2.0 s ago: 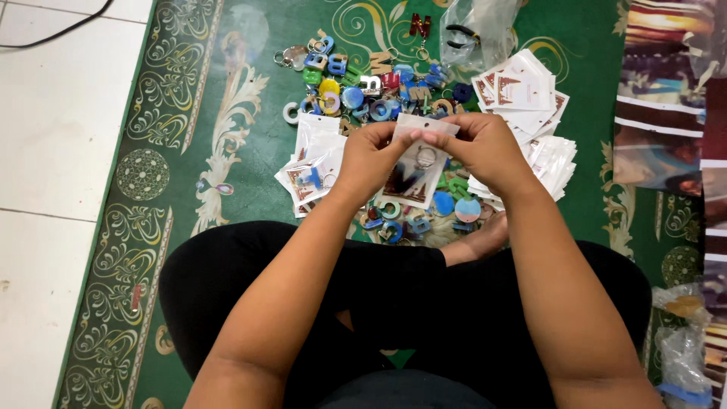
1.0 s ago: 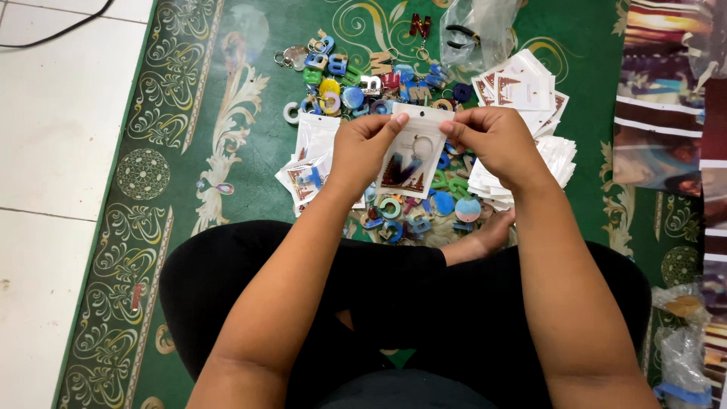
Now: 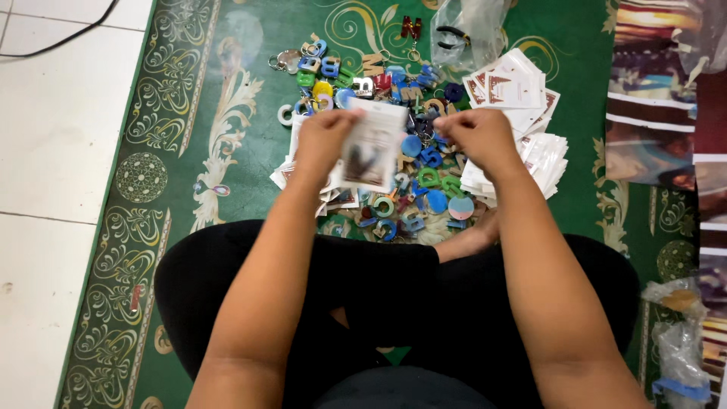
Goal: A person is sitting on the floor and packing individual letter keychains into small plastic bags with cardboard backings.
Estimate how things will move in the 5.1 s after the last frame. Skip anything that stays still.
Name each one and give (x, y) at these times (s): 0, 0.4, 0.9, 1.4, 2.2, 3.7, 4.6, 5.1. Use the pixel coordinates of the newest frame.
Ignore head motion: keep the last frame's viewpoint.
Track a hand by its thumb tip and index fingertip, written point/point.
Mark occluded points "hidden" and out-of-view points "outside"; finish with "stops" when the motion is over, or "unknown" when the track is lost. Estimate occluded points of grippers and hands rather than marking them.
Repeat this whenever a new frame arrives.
packet with dark letter keychain: (370, 145) (303, 166) (257, 164) stops
small white printed plastic bag: hidden hidden hidden (520, 99) (412, 112) (396, 138) (396, 140) (398, 148)
left hand: (362, 122)/(365, 122) (304, 140)/(295, 148) (393, 187)/(392, 164) (386, 198)/(378, 177) (397, 133)/(406, 141) (407, 144)/(400, 160) (404, 142)/(398, 164) (395, 143)/(391, 168)
right hand: (438, 126)/(439, 128) (472, 160)/(479, 162) (510, 137)/(515, 127) (501, 121)/(508, 99) (431, 121)/(421, 115) (406, 156)/(412, 146) (407, 155)/(410, 146) (411, 146)/(409, 140)

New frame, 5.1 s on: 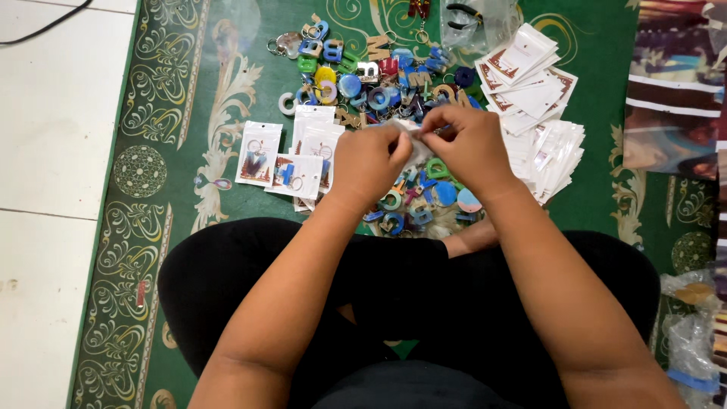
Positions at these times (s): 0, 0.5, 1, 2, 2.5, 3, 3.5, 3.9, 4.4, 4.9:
small white printed plastic bag: (409, 139) (410, 135) (414, 139) (397, 126) (394, 122) (402, 128) (402, 130) (389, 118) stops
small blue letter keychain: hidden hidden hidden (426, 177) (427, 162) (503, 108) (445, 166) (432, 159) hidden hidden
left hand: (406, 134)/(402, 159) (422, 143)/(398, 147) (418, 172)/(417, 105) (407, 149)/(391, 99) (405, 147)/(387, 99) (409, 153)/(390, 104) (411, 154)/(390, 106) (401, 142)/(376, 98) stops
right hand: (423, 136)/(421, 129) (434, 136)/(415, 131) (427, 145)/(420, 138) (438, 180)/(420, 181) (416, 180)/(416, 169) (493, 109)/(499, 90) (443, 162)/(440, 150) (442, 150)/(430, 148) (437, 192)/(441, 182) (435, 154)/(440, 137)

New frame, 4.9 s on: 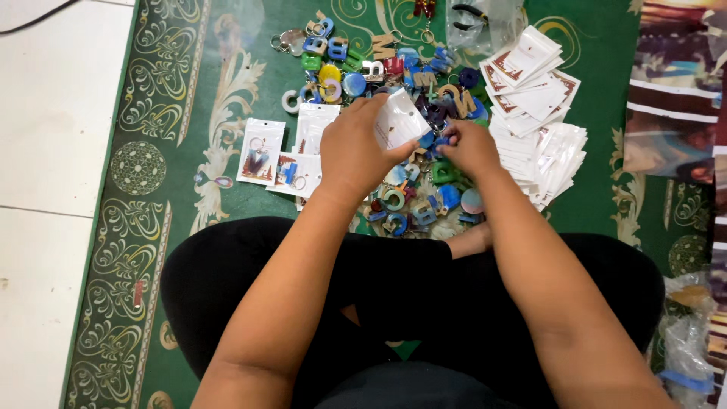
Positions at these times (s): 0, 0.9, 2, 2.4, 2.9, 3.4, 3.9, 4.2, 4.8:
small white printed plastic bag: (400, 119) (416, 125) (431, 145) (434, 143) (437, 106) (435, 105) (441, 113) (441, 114) (427, 115)
blue S-shaped keychain: (443, 141) (483, 110) (427, 151) (419, 154) (431, 109) (434, 108) (425, 112) (423, 113) (410, 116)
left hand: (412, 141)/(387, 99) (427, 147)/(402, 99) (437, 173)/(435, 116) (442, 171)/(441, 112) (416, 131)/(395, 85) (417, 123)/(404, 91) (418, 131)/(415, 111) (419, 119)/(413, 111) (415, 121)/(404, 122)
right hand: (440, 152)/(446, 136) (494, 105)/(509, 101) (446, 143)/(451, 134) (455, 132)/(442, 144) (486, 98)/(462, 94) (480, 110)/(461, 104) (475, 118)/(454, 107) (475, 125)/(452, 107) (469, 110)/(467, 110)

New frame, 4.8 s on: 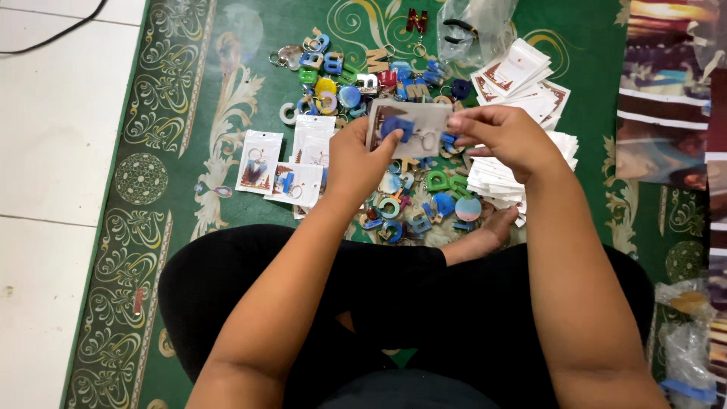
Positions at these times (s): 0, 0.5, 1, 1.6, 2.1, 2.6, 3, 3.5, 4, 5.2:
small white printed plastic bag: (412, 128) (410, 124) (414, 116) (427, 156) (415, 166) (415, 156) (388, 149) (297, 172) (267, 186) (267, 186)
blue S-shaped keychain: (396, 130) (395, 127) (399, 125) (424, 174) (414, 182) (411, 173) (385, 164) (295, 175) (260, 192) (260, 192)
small white printed plastic bag: hidden hidden hidden hidden hidden hidden hidden hidden (525, 77) (468, 103)
left hand: (401, 134)/(391, 135) (396, 128)/(392, 131) (399, 126)/(398, 124) (427, 154)/(426, 152) (410, 139)/(406, 137) (402, 126)/(399, 129) (369, 118)/(369, 124) (283, 147)/(275, 151) (348, 140)/(333, 131) (408, 136)/(400, 134)
right hand: (452, 123)/(452, 123) (451, 119)/(449, 121) (458, 107)/(456, 103) (433, 130)/(435, 124) (428, 142)/(439, 141) (441, 128)/(446, 129) (448, 122)/(447, 127) (554, 104)/(543, 114) (512, 101)/(517, 72) (456, 91)/(458, 96)

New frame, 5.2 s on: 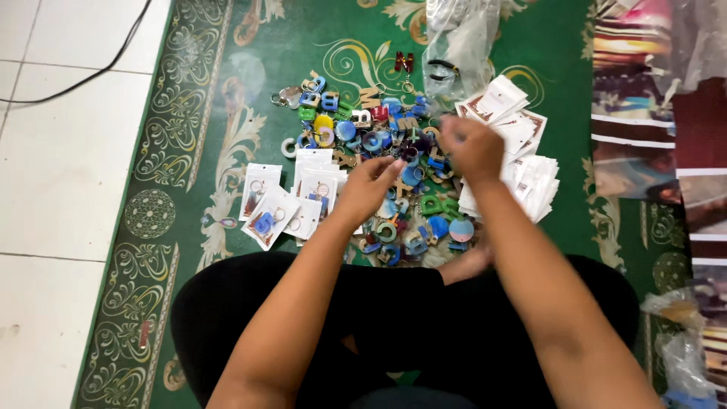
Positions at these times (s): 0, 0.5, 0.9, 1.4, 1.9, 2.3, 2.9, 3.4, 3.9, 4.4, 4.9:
small white printed plastic bag: (457, 134) (417, 150) (426, 161) (425, 157) (404, 166) (394, 167) (393, 169) (406, 174) (407, 185) (381, 157) (383, 157)
left hand: (404, 167)/(396, 164) (387, 157)/(392, 149) (391, 159)/(398, 152) (382, 165)/(364, 155) (409, 172)/(403, 186) (400, 172)/(397, 188) (391, 174)/(389, 190) (413, 199)/(401, 139) (417, 212)/(418, 159) (401, 172)/(370, 142) (402, 171)/(370, 142)
right hand: (445, 124)/(447, 129) (439, 162)/(456, 130) (457, 154)/(458, 145) (437, 161)/(438, 154) (408, 187)/(412, 177) (406, 179)/(412, 173) (407, 173)/(394, 176) (417, 174)/(405, 168) (410, 194)/(408, 181) (425, 164)/(421, 156) (410, 203)/(411, 182)

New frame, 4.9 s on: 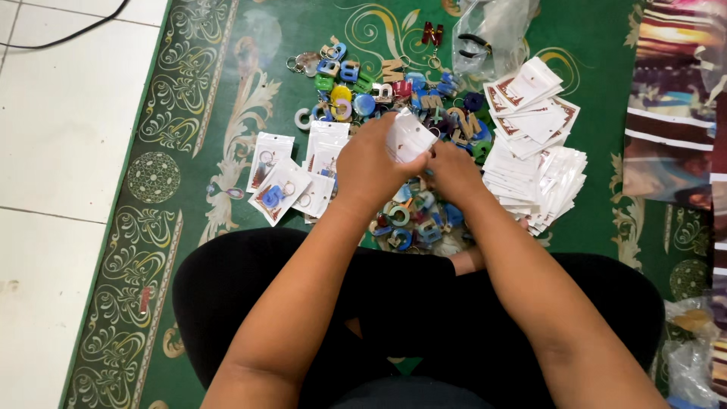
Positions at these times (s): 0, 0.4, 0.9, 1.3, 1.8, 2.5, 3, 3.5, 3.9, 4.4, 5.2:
small white printed plastic bag: (410, 136) (403, 134) (411, 141) (436, 153) (443, 165) (442, 171) (442, 177) (443, 178) (440, 172) (442, 170) (438, 147)
blue and gold letter keychain: hidden (433, 147) (521, 112) (497, 107) (479, 150) (468, 171) (455, 178) (455, 180) (443, 176) (434, 179) (441, 153)
left hand: (430, 153)/(396, 119) (424, 149)/(388, 120) (432, 156)/(400, 129) (448, 175)/(426, 128) (453, 193)/(441, 133) (450, 198)/(444, 137) (448, 205)/(450, 147) (449, 204)/(451, 150) (448, 201)/(450, 144) (446, 197)/(445, 139) (439, 152)/(404, 96)
right hand: (427, 188)/(430, 167) (426, 158)/(428, 137) (520, 120)/(510, 104) (507, 111)/(495, 115) (488, 144)/(484, 138) (478, 175)/(466, 166) (469, 179)/(459, 170) (468, 180)/(461, 166) (459, 174)/(454, 162) (450, 167)/(447, 163) (481, 156)/(462, 141)

